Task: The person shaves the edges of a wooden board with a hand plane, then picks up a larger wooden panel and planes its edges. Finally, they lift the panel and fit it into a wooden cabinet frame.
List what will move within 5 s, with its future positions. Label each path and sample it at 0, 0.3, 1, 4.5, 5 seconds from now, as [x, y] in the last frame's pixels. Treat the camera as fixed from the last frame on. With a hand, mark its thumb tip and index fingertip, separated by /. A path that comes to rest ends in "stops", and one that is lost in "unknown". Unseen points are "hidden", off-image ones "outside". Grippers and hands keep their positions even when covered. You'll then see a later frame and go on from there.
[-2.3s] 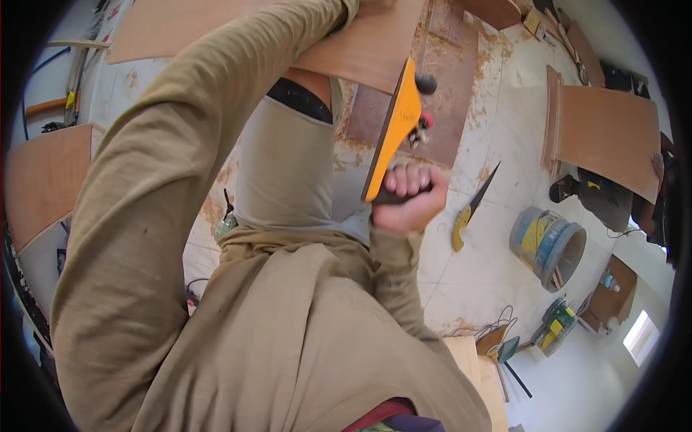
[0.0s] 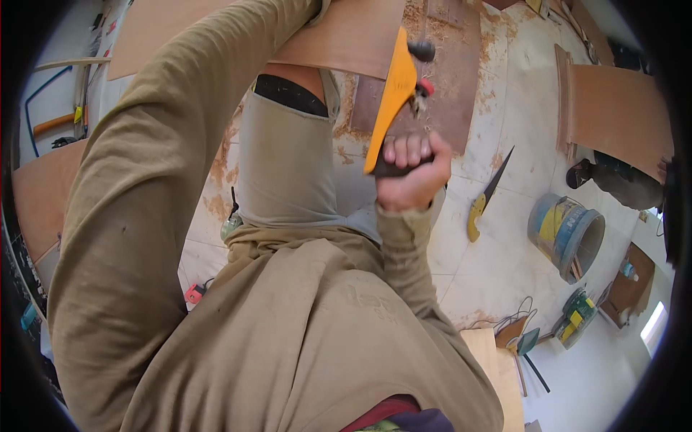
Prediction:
orange hand plane: hidden [401, 83] [418, 28] [391, 130] [395, 111]
plywood panel with reddish and pale faces: hidden [269, 16] outside [270, 24] [270, 18]

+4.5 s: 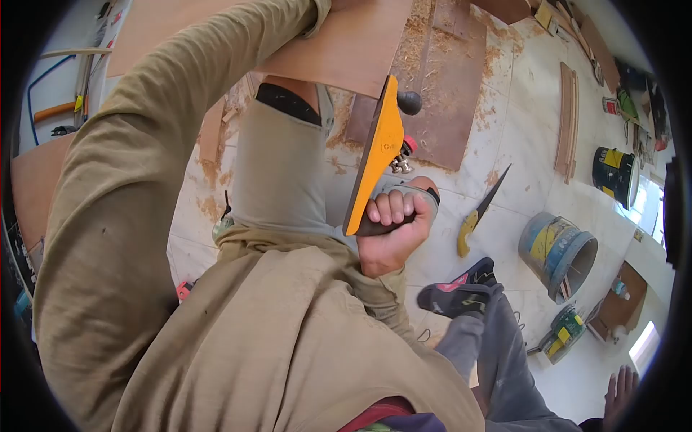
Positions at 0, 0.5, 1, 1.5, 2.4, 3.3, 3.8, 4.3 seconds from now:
orange hand plane: [384, 149] [389, 131] [394, 111] [399, 92] [414, 40] [427, 3] [411, 53] [389, 121]
plywood panel with reddish and pale faces: [270, 30] [271, 24] [271, 18] [272, 12] [260, 16] [263, 3] [264, 12] [265, 21]

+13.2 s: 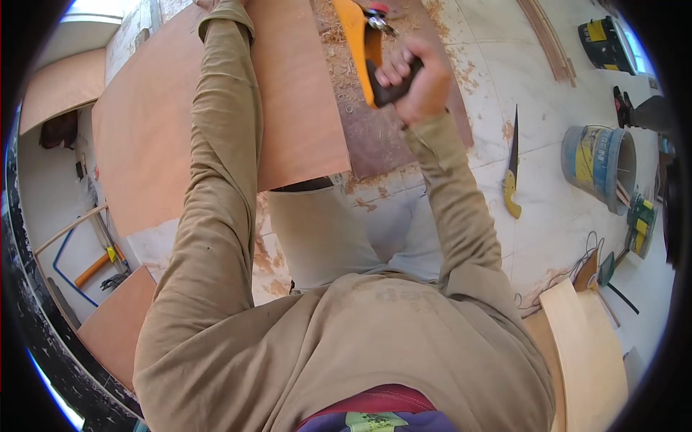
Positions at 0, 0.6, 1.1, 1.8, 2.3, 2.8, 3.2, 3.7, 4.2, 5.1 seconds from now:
orange hand plane: [362, 38] [377, 211] [376, 203] [403, 217] [434, 205] [467, 215] [484, 236] [427, 239] [403, 220] [346, 75]
plywood panel with reddish and pale faces: [211, 108] [193, 164] [191, 163] [208, 164] [86, 145] [32, 234] [194, 161] [242, 152] [242, 172] [237, 184]
left hand: outside [290, 102]/[263, 60] [284, 93]/[248, 55] [296, 165]/[298, 119] [60, 153]/[46, 116] unknown
right hand: [409, 39]/[410, 60] [427, 234]/[426, 249] [424, 229]/[420, 242] [437, 217]/[435, 229] [464, 214]/[459, 227] [490, 233]/[485, 243] [508, 261]/[500, 272] [471, 262]/[463, 274] [459, 235]/[455, 251] [402, 89]/[402, 106]

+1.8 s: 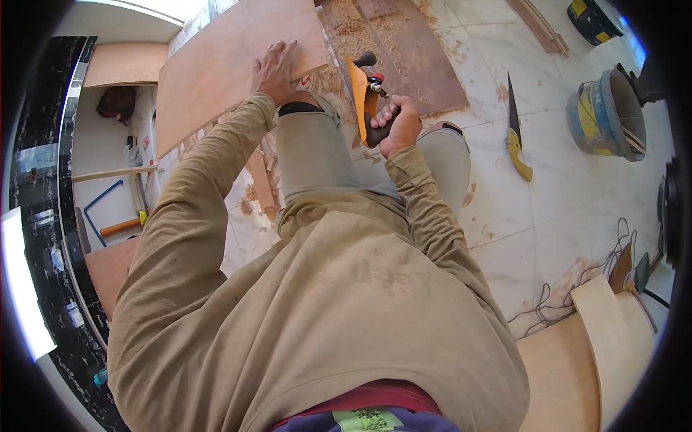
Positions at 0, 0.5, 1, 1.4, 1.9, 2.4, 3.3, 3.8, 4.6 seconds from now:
orange hand plane: [365, 95] [393, 89] [427, 98] [441, 104] [372, 87] [361, 90] [324, 19] [318, 15] [349, 96]
plywood panel with reddish and pale faces: [238, 65] [185, 19] [122, 59] [231, 61] [266, 90] [263, 99] [255, 96] [260, 105] [258, 106]
left hand: [296, 79]/[295, 43] [173, 16]/[171, 3] unknown
right hand: [397, 98]/[399, 111] [424, 98]/[424, 111] [456, 113]/[456, 127] [476, 127]/[473, 143] [417, 102]/[416, 120] [407, 91]/[408, 107] [357, 21]/[360, 30] [349, 15]/[353, 24] [389, 109]/[390, 126]

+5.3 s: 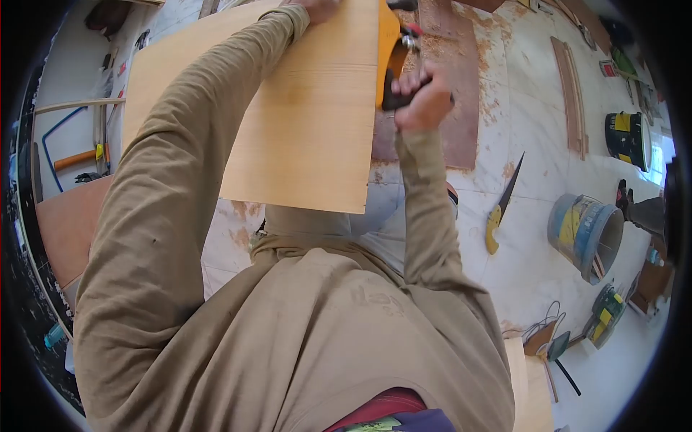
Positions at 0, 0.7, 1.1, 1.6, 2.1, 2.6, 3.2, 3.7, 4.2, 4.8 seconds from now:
orange hand plane: [393, 45] [396, 52] [390, 81] [390, 109] [385, 151] [385, 161] [430, 112] outside [470, 105] [397, 34]
plywood panel with reddish and pale faces: [262, 99] [267, 97] [263, 104] [261, 97] [270, 93] [265, 88] [245, 97] [251, 92] [257, 97] [252, 107]
right hand: [428, 77]/[425, 95] [430, 73]/[426, 87] [428, 113]/[424, 131] [428, 142]/[423, 160] [425, 186]/[417, 205] [426, 195]/[418, 212] [461, 112]/[464, 121] outside [545, 165]/[518, 186] [430, 63]/[428, 76]

